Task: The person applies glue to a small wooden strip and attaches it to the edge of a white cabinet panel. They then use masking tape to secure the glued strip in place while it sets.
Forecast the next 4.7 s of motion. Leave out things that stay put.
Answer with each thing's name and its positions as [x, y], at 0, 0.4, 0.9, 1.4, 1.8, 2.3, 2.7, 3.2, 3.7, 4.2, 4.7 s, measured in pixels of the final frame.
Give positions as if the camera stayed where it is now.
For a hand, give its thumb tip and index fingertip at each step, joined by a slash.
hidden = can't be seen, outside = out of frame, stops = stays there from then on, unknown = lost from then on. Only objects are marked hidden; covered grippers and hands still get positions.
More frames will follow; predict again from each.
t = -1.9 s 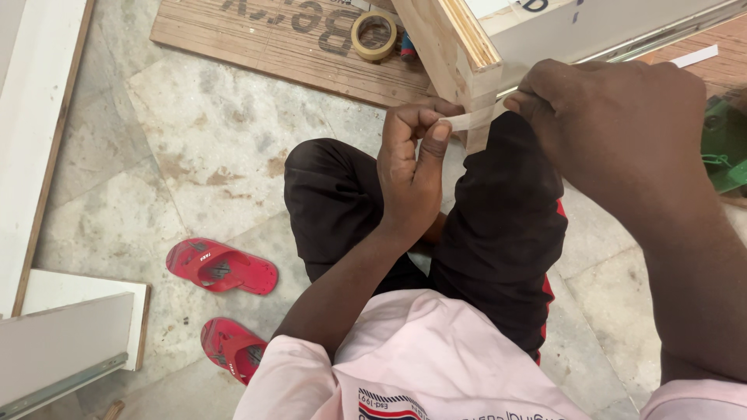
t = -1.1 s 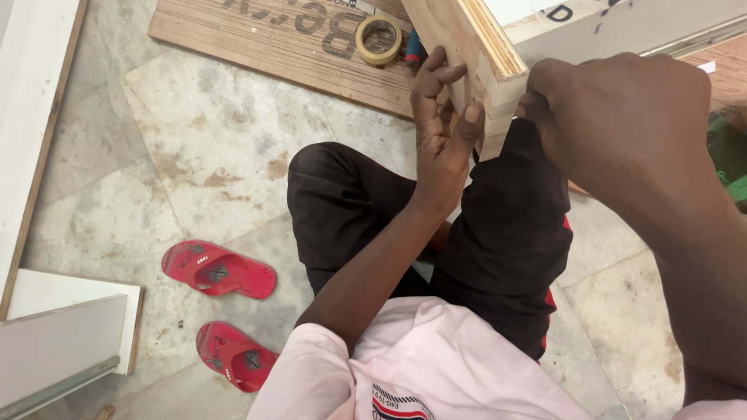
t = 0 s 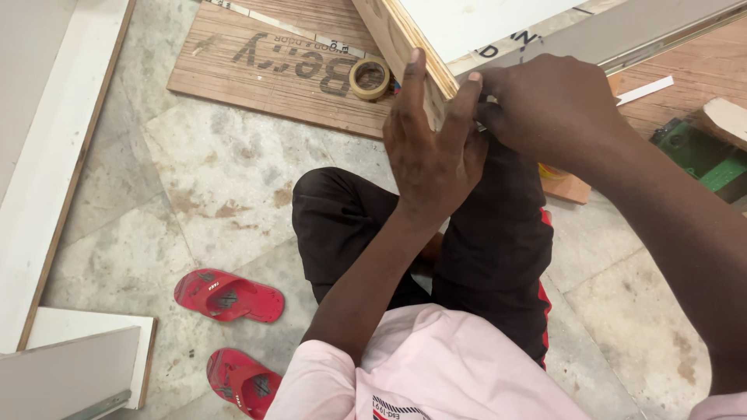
cream masking tape roll: hidden hidden hidden [552, 119] [480, 156] [514, 134] [520, 100] [521, 104] [512, 158] [479, 160] [492, 165]
left hand: [469, 114]/[473, 76] [472, 105]/[467, 105] [471, 118]/[468, 120] [468, 114]/[451, 114] [464, 118]/[450, 99] [470, 100]/[451, 90] [451, 134]/[431, 52] [446, 157]/[450, 74] [451, 160]/[446, 79] [419, 139]/[372, 77] [413, 155]/[370, 102]
right hand: [485, 112]/[491, 92] [496, 110]/[494, 96] [487, 105]/[490, 104] [533, 125]/[564, 105] [453, 167]/[483, 134] [482, 138]/[519, 114] [475, 129]/[504, 96] [464, 123]/[492, 106] [487, 171]/[511, 153] [452, 183]/[472, 150] [456, 186]/[486, 160]

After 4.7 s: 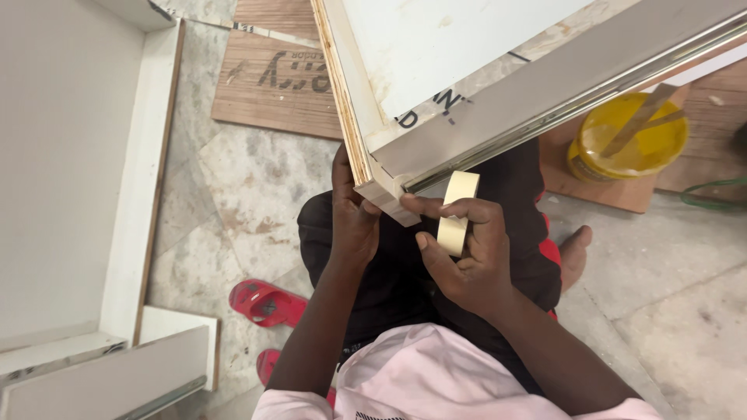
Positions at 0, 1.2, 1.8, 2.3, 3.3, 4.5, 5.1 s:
cream masking tape roll: [458, 212] [510, 200] [477, 204] [475, 217] [462, 194] [482, 201] [484, 207]
left hand: [372, 205]/[353, 137] [389, 185]/[388, 162] [405, 211]/[403, 200] [405, 202]/[404, 175] [418, 216]/[405, 189] [425, 212]/[413, 209] [425, 220]/[417, 209]
right hand: [422, 233]/[447, 210] [462, 213]/[489, 190] [435, 224]/[464, 204] [436, 231]/[457, 213] [422, 206]/[456, 187] [443, 202]/[477, 194] [456, 209]/[482, 197]

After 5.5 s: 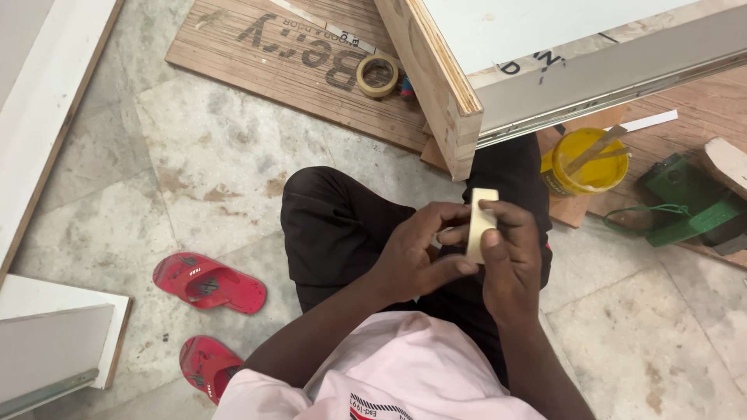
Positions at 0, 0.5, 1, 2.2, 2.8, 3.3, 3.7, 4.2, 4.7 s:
cream masking tape roll: [482, 224] [428, 222] [426, 220] [410, 185] [419, 184] [426, 183] [434, 176] [444, 168] hidden
left hand: [468, 260]/[461, 217] [435, 260]/[432, 242] [440, 256]/[436, 236] [457, 194]/[452, 179] [445, 181]/[445, 174] [447, 183]/[445, 175] [459, 174]/[459, 165] [460, 176]/[460, 162] [460, 167]/[457, 153]
right hand: [497, 236]/[486, 209] [483, 224]/[497, 201] [466, 221]/[471, 214] [492, 155]/[490, 159] [477, 160]/[472, 165] [480, 187]/[484, 165] [467, 187]/[487, 172] [470, 176]/[496, 172] [471, 176]/[497, 174]

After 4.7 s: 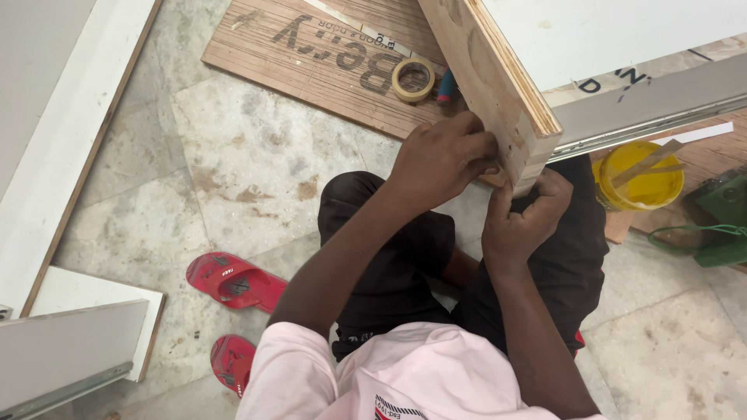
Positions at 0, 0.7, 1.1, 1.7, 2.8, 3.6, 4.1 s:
cream masking tape roll: hidden hidden [472, 158] [437, 182] hidden hidden hidden
left hand: [491, 168]/[488, 154] [497, 170]/[490, 164] [492, 170]/[489, 169] [451, 176]/[438, 153] [427, 165]/[413, 144] [430, 172]/[413, 137] [442, 198]/[416, 141]
right hand: [502, 177]/[530, 176] [503, 167]/[537, 180] [494, 168]/[529, 182] [497, 166]/[534, 174] [453, 176]/[447, 174] [458, 196]/[448, 179] [447, 197]/[445, 177]

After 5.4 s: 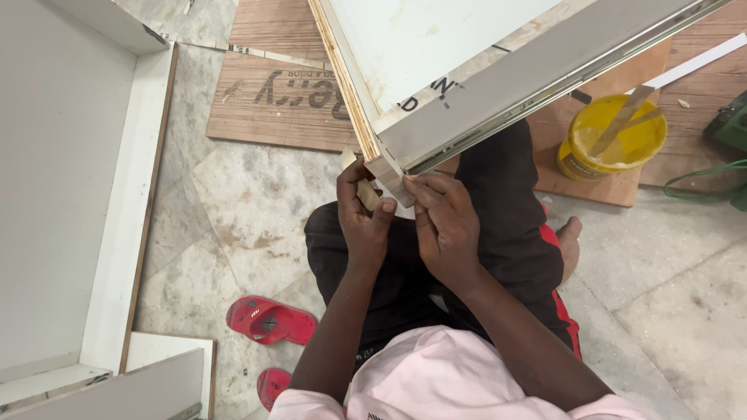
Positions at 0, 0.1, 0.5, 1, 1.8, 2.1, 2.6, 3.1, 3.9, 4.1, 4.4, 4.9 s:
cream masking tape roll: [361, 181] [357, 177] [334, 164] [325, 148] [339, 153] [388, 185] [416, 189] [408, 182] [402, 188] [397, 190] hidden hidden
left hand: [388, 200]/[368, 163] [387, 198]/[369, 164] [376, 189]/[351, 160] [371, 173]/[350, 170] [372, 177]/[355, 171] [393, 182]/[384, 167] [391, 191]/[386, 172] [385, 188]/[379, 168] [375, 185]/[373, 162] [370, 183]/[369, 162] [380, 177]/[374, 157] [391, 158]/[381, 155]
right hand: [421, 200]/[410, 179] [416, 200]/[402, 176] [405, 193]/[393, 168] [394, 180]/[383, 160] [411, 173]/[400, 142] [452, 179]/[439, 168] [440, 199]/[430, 178] [428, 203]/[414, 166] [430, 196]/[416, 166] [430, 185]/[420, 164] [411, 172]/[418, 154] [410, 168]/[412, 153]

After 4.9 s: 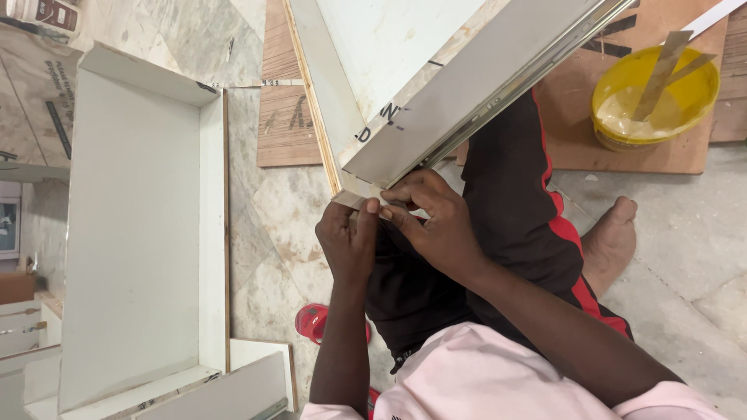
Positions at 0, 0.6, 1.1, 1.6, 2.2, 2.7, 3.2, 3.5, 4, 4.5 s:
cream masking tape roll: hidden hidden [354, 223] [356, 219] [336, 188] [271, 196] [252, 195] [260, 190] [259, 192] [315, 223]
left hand: [372, 199]/[366, 195] [367, 195]/[363, 190] [390, 215]/[366, 198] [394, 213]/[366, 198] [394, 205]/[351, 179] [352, 213]/[309, 199] [336, 221]/[302, 198] [339, 208]/[309, 196] [337, 209]/[306, 191] [332, 231]/[329, 194]
right hand: [384, 212]/[386, 194] [387, 214]/[386, 190] [400, 218]/[402, 206] [411, 209]/[402, 195] [409, 212]/[414, 192] [356, 213]/[355, 182] [348, 218]/[320, 182] [350, 222]/[319, 181] [377, 245]/[320, 175] [403, 239]/[331, 166]

